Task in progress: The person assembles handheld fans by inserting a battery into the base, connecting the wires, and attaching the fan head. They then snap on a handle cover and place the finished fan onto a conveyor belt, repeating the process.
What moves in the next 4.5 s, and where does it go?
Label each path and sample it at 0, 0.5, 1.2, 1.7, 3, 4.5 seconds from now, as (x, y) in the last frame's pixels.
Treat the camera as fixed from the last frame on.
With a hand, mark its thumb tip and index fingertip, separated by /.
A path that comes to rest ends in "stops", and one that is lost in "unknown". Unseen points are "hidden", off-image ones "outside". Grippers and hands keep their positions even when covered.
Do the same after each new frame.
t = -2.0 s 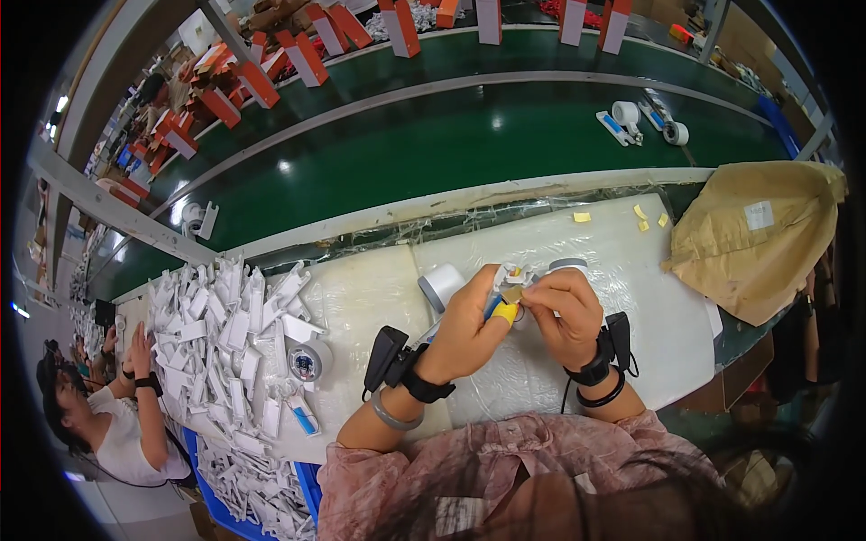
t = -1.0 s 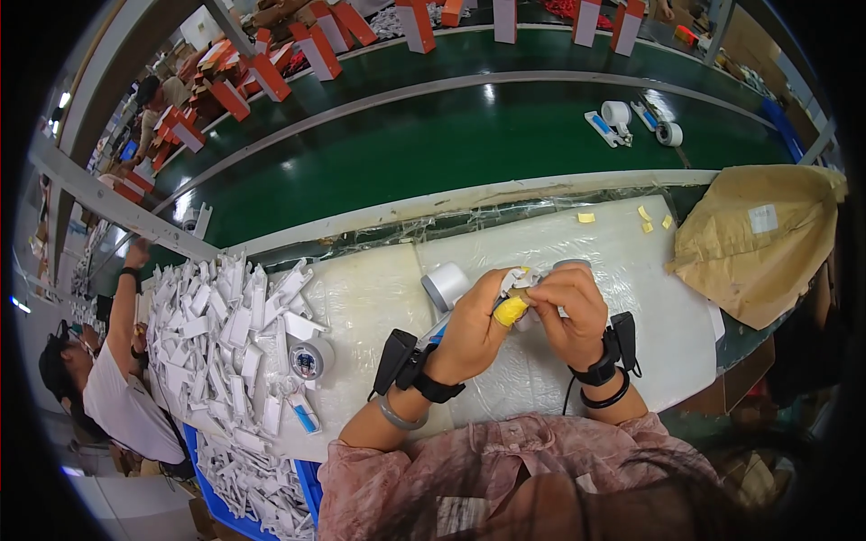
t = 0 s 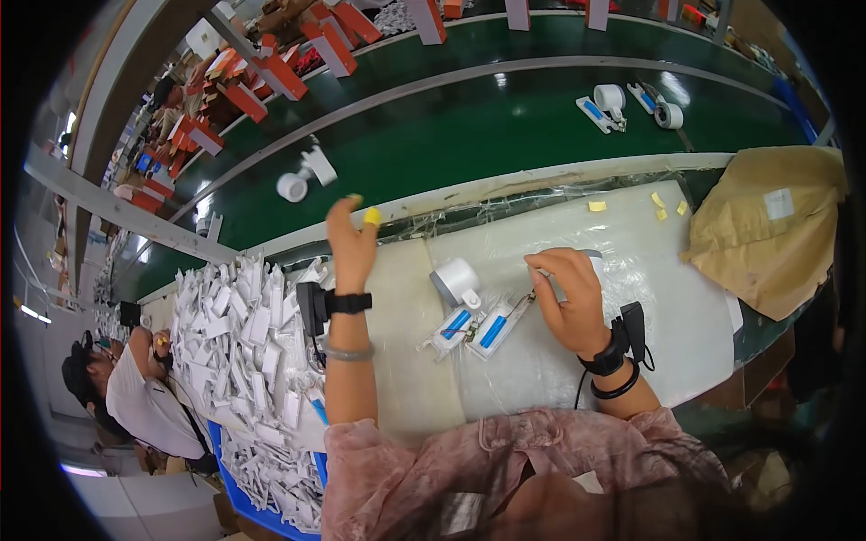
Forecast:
white handheld fan with blue battery: (306, 176) (237, 211) stops
white handheld fan with blue battery: (455, 300) (465, 312) (476, 292) (501, 283) (490, 298) (475, 273)
left hand: (359, 215)/(344, 199) (474, 358)/(463, 321) (482, 310)/(478, 266) (488, 275)/(499, 248) (495, 308)/(507, 268) (448, 239)/(467, 241)
right hand: (540, 277)/(535, 261) (498, 330)/(484, 327) (503, 314)/(506, 306) (496, 319)/(500, 307) (525, 293)/(525, 286) (520, 288)/(519, 274)

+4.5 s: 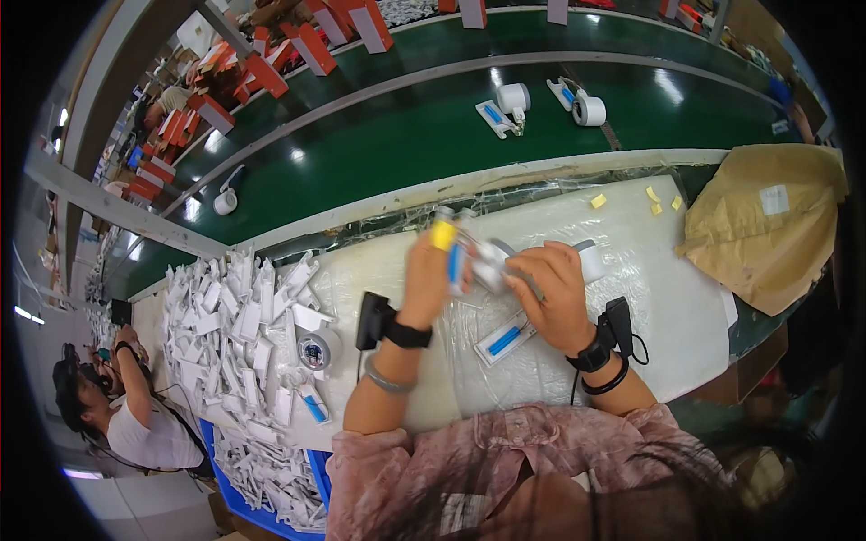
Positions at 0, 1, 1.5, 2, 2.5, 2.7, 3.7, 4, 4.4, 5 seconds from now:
white handheld fan with blue battery: (474, 260) (229, 216) stops
white handheld fan with blue battery: (514, 333) (520, 291) (481, 271) (482, 276) (490, 279) (490, 280) (487, 282) (486, 284) (485, 283) (329, 174)
left hand: (442, 230)/(462, 233) (510, 315)/(496, 287) (487, 277)/(478, 256) (481, 276)/(486, 255) (490, 297)/(500, 263) (492, 301)/(501, 267) (496, 293)/(501, 280) (495, 290)/(498, 280) (491, 284)/(492, 285) (300, 205)/(313, 186)
right hand: (517, 279)/(515, 265) (530, 286)/(528, 270) (526, 281)/(524, 274) (521, 278)/(521, 270) (517, 287)/(512, 280) (516, 289)/(511, 282) (514, 289)/(511, 282) (513, 289)/(510, 283) (510, 291)/(507, 284) (519, 272)/(516, 257)

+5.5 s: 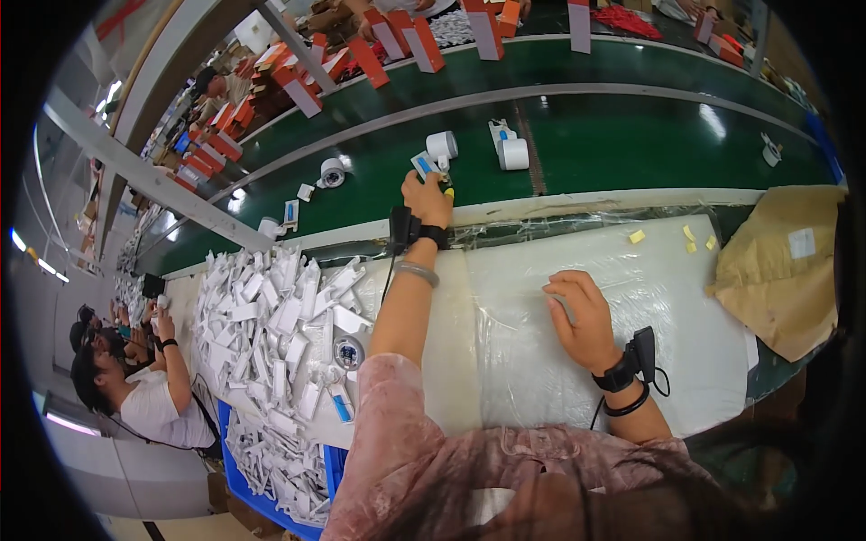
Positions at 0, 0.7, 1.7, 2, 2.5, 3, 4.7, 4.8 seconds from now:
white handheld fan with blue battery: (434, 157) (540, 328) (527, 316) (530, 305) (528, 305) (534, 300) stops
left hand: (447, 196)/(439, 176) (529, 291)/(535, 289) (523, 299)/(525, 272) (524, 286)/(535, 269) (518, 299)/(534, 276) (528, 315)/(542, 286) (543, 305)/(544, 282) (543, 305)/(544, 283)
right hand: (555, 303)/(551, 291) (553, 309)/(555, 271) (543, 345)/(534, 333) (561, 300)/(565, 296) (555, 303)/(554, 296) stops

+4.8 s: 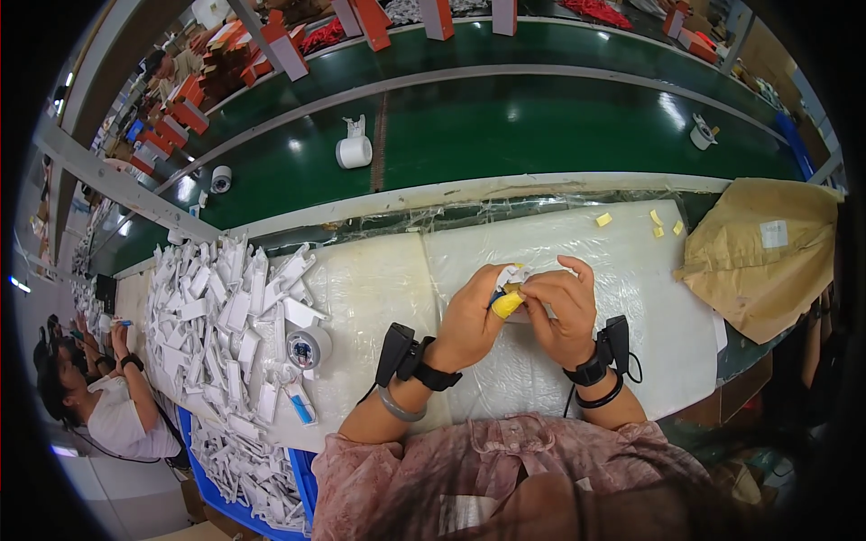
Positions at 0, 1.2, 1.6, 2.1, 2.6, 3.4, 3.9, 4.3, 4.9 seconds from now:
white handheld fan with blue battery: (511, 291) (510, 294) (505, 292) (503, 294) (509, 293) (312, 158) stops
white handheld fan with blue battery: (355, 146) (355, 146) (355, 146) (355, 146) (355, 146) (355, 146) (271, 158) (439, 173) (526, 306)
left hand: (513, 293)/(514, 269) (513, 300)/(516, 278) (512, 298)/(520, 280) (513, 306)/(519, 275) (509, 294)/(514, 275) (306, 159)/(269, 156) (285, 153)/(287, 164) (387, 182)/(410, 178) (483, 302)/(468, 254)
right hand: (527, 295)/(528, 289) (529, 298)/(527, 297) (528, 298)/(529, 296) (527, 299)/(527, 297) (526, 297)/(528, 294) (522, 287)/(521, 282) (514, 289)/(513, 281) (527, 274)/(515, 268) (537, 278)/(518, 302)

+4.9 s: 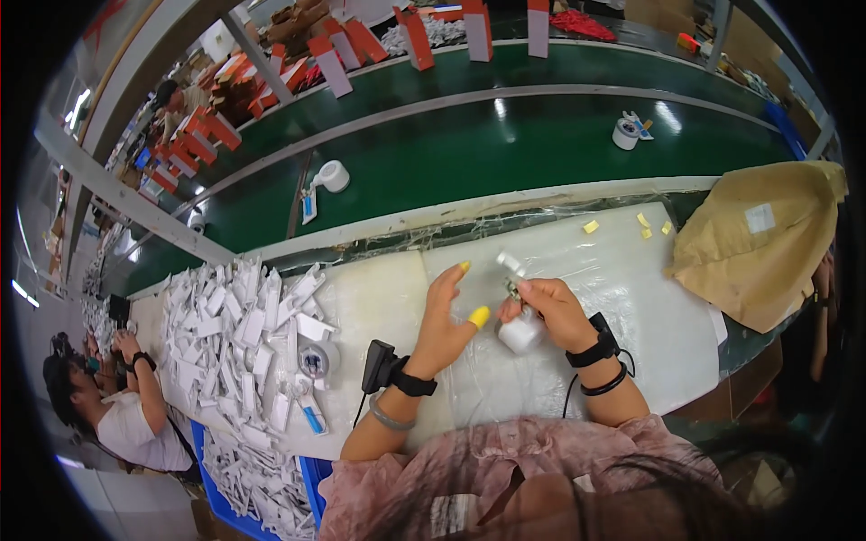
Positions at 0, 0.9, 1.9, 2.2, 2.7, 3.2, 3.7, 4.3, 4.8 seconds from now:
white handheld fan with blue battery: (517, 308) (475, 305) (476, 312) (482, 313) stops
left hand: (479, 309)/(462, 265) (480, 318)/(474, 295) (472, 313)/(475, 290) (474, 318)/(477, 289) (480, 328)/(486, 293) (481, 323)/(485, 298) stops
right hand: (525, 281)/(509, 305) (510, 306)/(510, 297) (507, 308)/(502, 302) (504, 311)/(500, 304) stops

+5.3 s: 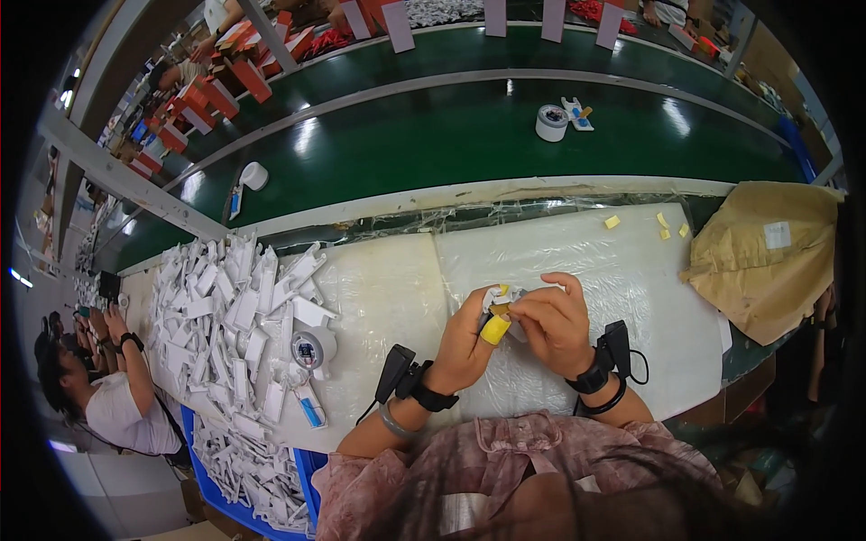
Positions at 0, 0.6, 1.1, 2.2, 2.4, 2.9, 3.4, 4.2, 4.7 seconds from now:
white handheld fan with blue battery: (505, 310) (506, 309) (504, 313) (501, 306) (495, 307) (509, 289) (534, 314) (515, 330) (483, 323)
left hand: (498, 316)/(502, 291) (499, 314)/(504, 291) (495, 312)/(505, 300) (474, 286)/(497, 290) (462, 276)/(495, 281) (465, 276)/(484, 264) (515, 322)/(526, 313) (508, 309)/(525, 307) (480, 287)/(493, 283)
right hand: (522, 314)/(517, 309) (524, 315)/(520, 310) (518, 318)/(518, 311) (514, 318)/(521, 278) (510, 334)/(510, 270) (540, 285)/(551, 241) (561, 287)/(555, 256) (543, 283)/(516, 276) (544, 290)/(522, 260)

